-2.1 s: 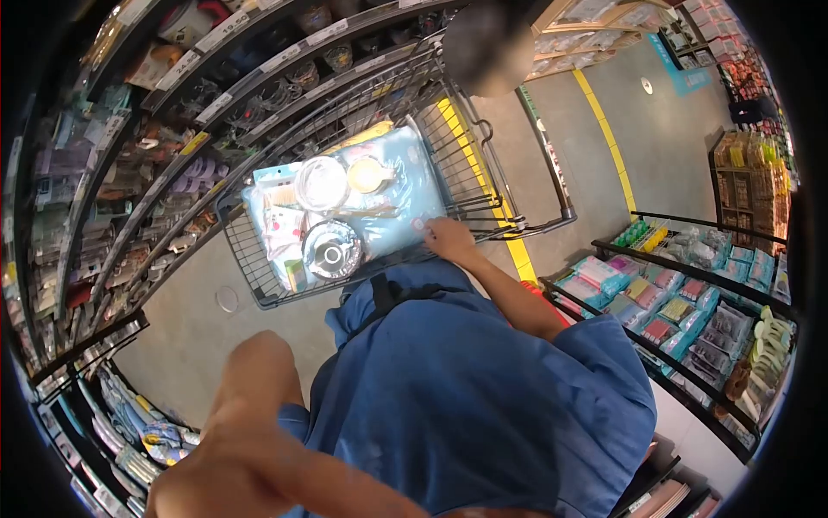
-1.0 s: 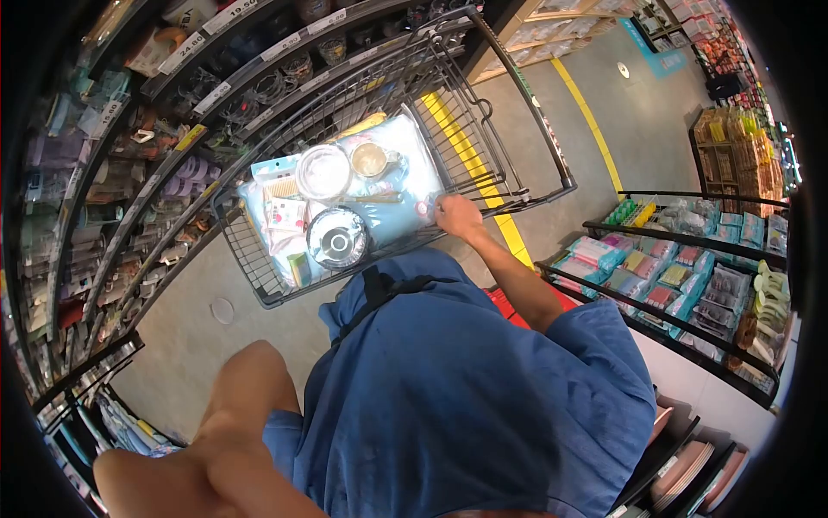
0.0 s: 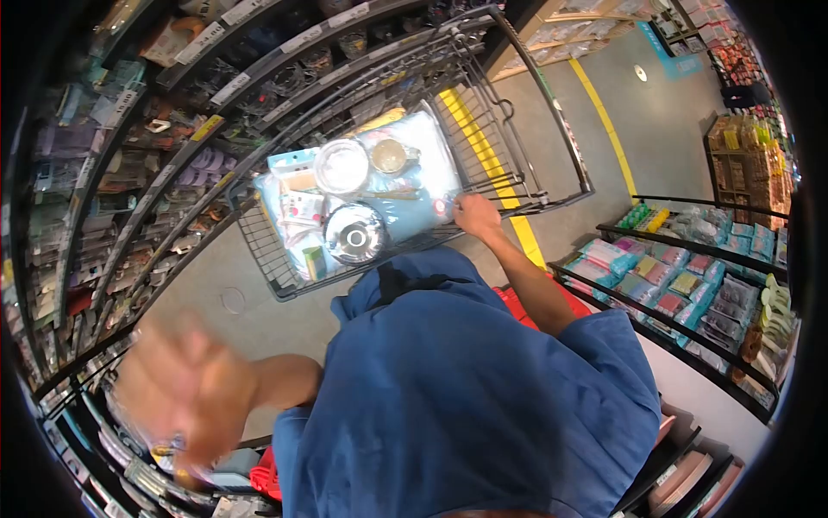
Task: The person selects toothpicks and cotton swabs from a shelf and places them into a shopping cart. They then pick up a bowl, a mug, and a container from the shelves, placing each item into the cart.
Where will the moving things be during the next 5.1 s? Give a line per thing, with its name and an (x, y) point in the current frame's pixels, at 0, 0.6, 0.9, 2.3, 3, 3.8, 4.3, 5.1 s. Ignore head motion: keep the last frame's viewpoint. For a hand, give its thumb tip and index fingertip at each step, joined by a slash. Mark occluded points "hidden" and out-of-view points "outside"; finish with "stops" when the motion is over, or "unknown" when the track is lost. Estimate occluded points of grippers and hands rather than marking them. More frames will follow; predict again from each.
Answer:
black wire shopping cart: (406, 170) (390, 168) (391, 166) (381, 163) stops
wrapped wooden utensil: (391, 194) (391, 194) (391, 194) (390, 197) (217, 45) hidden hidden hidden
left hand: (192, 461)/(175, 429) (305, 276)/(306, 282) (318, 258)/(318, 266) (359, 197)/(355, 190) (142, 113)/(150, 90) (79, 91)/(67, 72) (313, 258)/(300, 247) (340, 251)/(338, 246)
right hand: (458, 210)/(462, 206) (458, 210)/(462, 206) (459, 208)/(463, 206) (414, 206)/(415, 192) (287, 28)/(281, 6) unknown

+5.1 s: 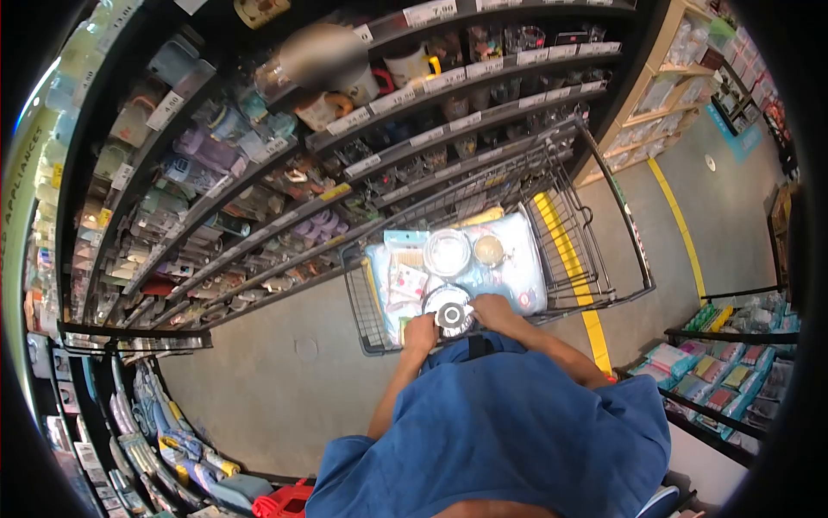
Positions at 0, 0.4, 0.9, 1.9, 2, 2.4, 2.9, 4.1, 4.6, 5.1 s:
black wire shopping cart: (484, 256) (484, 256) (484, 256) (484, 256) (484, 256) (480, 259) (481, 260) (484, 264) (480, 278) (478, 287)
small steel bowl: (452, 316) (441, 188) outside (407, 5) (407, 5) hidden hidden hidden hidden hidden
left hand: (435, 324)/(433, 319) (409, 207)/(406, 207) (373, 4)/outside (334, 277)/(329, 276) (332, 314)/(328, 315) (358, 328)/(361, 336) (368, 333)/(363, 335) (370, 345)/(363, 348) (373, 365)/(369, 366) (375, 374)/(370, 374)
right hand: (475, 314)/(475, 308) (481, 184)/(486, 180) outside (570, 228)/(570, 223) (556, 274)/(558, 270) (540, 304)/(542, 303) (537, 302)/(541, 301) (536, 308)/(543, 307) (537, 319)/(542, 317) (536, 330)/(541, 327)

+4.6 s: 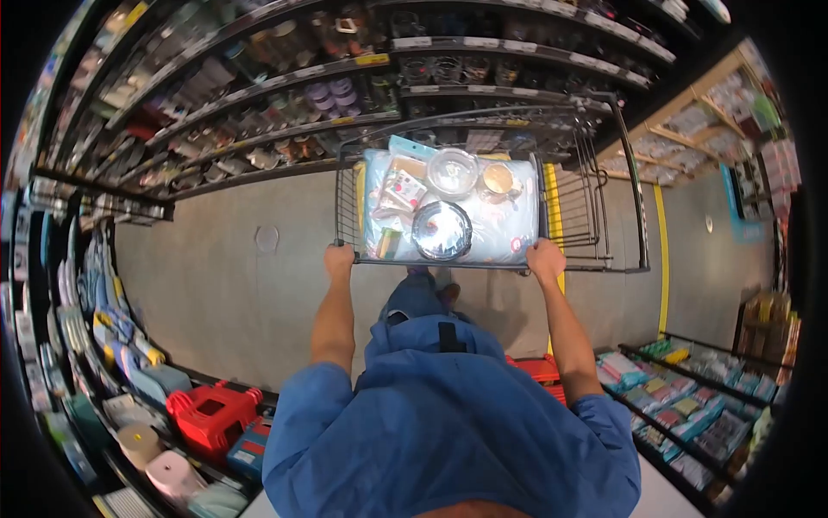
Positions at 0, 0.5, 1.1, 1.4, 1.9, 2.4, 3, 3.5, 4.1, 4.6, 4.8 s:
black wire shopping cart: (484, 194) (478, 204) (472, 208) (468, 205) (462, 199) (446, 194) (408, 191) (386, 188) (372, 186) (365, 188) (362, 186)
left hand: (345, 247)/(339, 249) (342, 259)/(337, 259) (339, 257)/(334, 254) (337, 254)/(333, 252) (335, 250)/(330, 248) (320, 241)/(316, 239) (298, 234)/(293, 233) (285, 231)/(282, 233) (277, 232)/(275, 232) (272, 232)/(271, 234) (269, 233)/(269, 234)
right hand: (534, 248)/(538, 249) (530, 258)/(534, 258) (526, 259)/(530, 259) (525, 258)/(529, 258) (522, 258)/(526, 258) (505, 260)/(510, 260) (469, 260)/(476, 262) (452, 258)/(459, 260) (444, 256)/(451, 258) (433, 254)/(442, 257) (430, 255)/(438, 257)

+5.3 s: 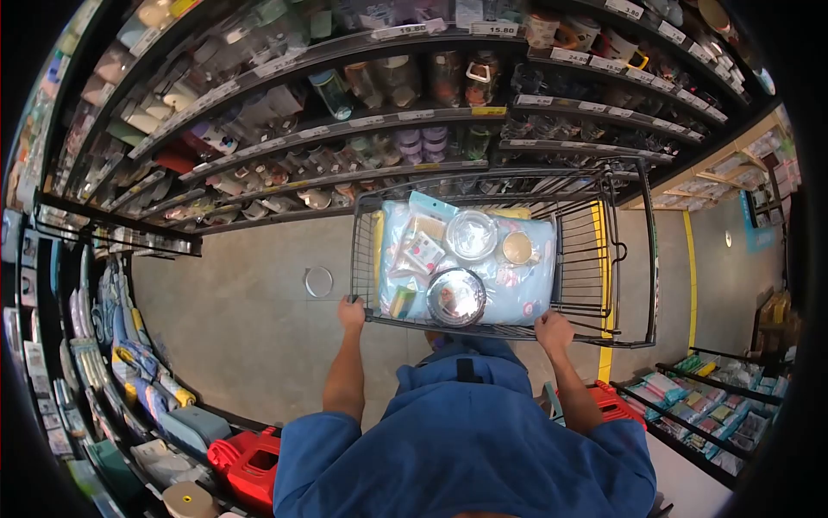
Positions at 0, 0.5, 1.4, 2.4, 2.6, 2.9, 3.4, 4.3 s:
black wire shopping cart: (499, 254) (496, 240) (441, 233) (458, 227) stops
cream mug: (516, 249) (516, 249) (516, 249) (459, 242) (463, 235) (482, 156) hidden outside
left hand: (360, 299)/(353, 299) (346, 301)/(346, 304) (319, 294)/(319, 298) (453, 258)/(445, 237) (458, 255)/(445, 230) (476, 189)/(457, 155) unknown
right hand: (542, 321)/(546, 321) (526, 321)/(530, 324) (494, 316)/(499, 319) (470, 257)/(478, 251) (480, 252)/(486, 248) (514, 179)/(514, 167) unknown

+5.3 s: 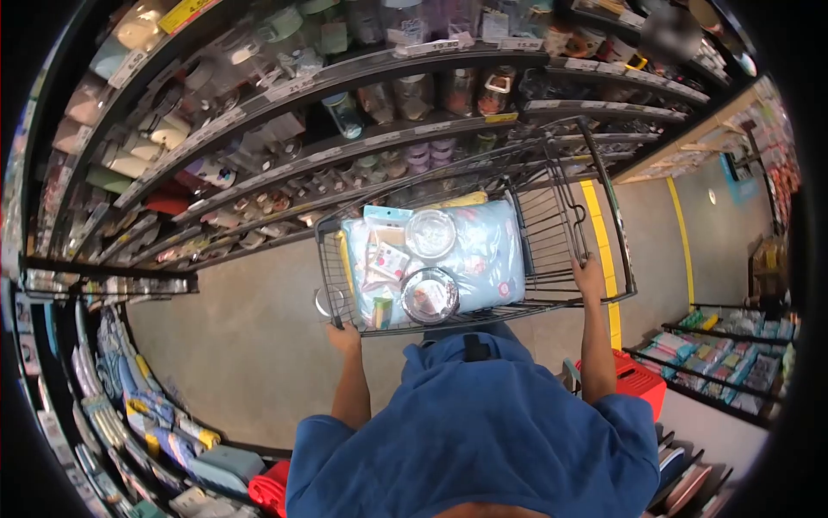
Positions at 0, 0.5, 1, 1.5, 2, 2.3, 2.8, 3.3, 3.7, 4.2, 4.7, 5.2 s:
black wire shopping cart: (466, 243) (466, 249) (465, 263) (447, 297) (430, 311) (405, 323) (359, 339) (329, 344) (298, 342) (266, 333) (232, 326) (217, 316)
left hand: (345, 323)/(332, 322) (341, 323)/(329, 321) (336, 339)/(328, 341) (343, 367)/(327, 375) (331, 376)/(316, 384) (311, 378)/(298, 384) (282, 380)/(268, 384) (261, 382)/(249, 384) (239, 375)/(226, 377) (218, 366)/(210, 366) (197, 354)/(190, 353) (184, 345)/(175, 342)
right hand: (575, 259)/(587, 258) (571, 266)/(583, 266) (567, 287)/(576, 289) (555, 291)/(555, 291) (542, 303)/(542, 301) (520, 321)/(522, 321) (476, 342)/(478, 346) (441, 354)/(444, 359) (404, 362)/(407, 367) (347, 362)/(353, 368) (299, 355)/(309, 368) (267, 350)/(280, 362)

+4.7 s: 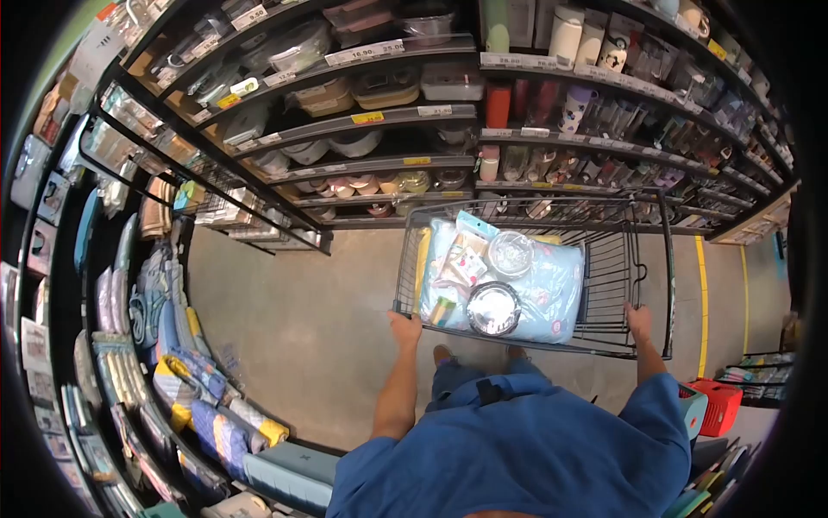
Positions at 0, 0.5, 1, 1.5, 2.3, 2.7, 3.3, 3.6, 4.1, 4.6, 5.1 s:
black wire shopping cart: (530, 275) (499, 261) (480, 254) (449, 250) (445, 248) (449, 248) (447, 249) (441, 243) (418, 229) stops
round clear lidded container: (510, 254) (510, 254) (510, 254) (510, 254) (510, 254) (510, 254) (510, 254) (510, 254) (510, 254) (396, 220) (413, 231)
left hand: (415, 314)/(394, 312) (381, 299)/(358, 294) (354, 292)/(338, 288) (339, 285)/(321, 280) (327, 280)/(305, 275) (344, 288)/(324, 281) (361, 293)/(351, 291) (361, 293)/(356, 297) (380, 230)/(374, 220) (384, 224)/(378, 211) (397, 238)/(397, 223)
right hand: (628, 304)/(630, 318) (598, 298)/(603, 313) (571, 290)/(576, 303) (544, 288)/(554, 302) (528, 282)/(536, 295) (526, 284)/(532, 293) (526, 285)/(527, 293) (525, 285)/(527, 291) (461, 239)/(470, 230) (416, 243)/(435, 236) (420, 242)/(438, 238)

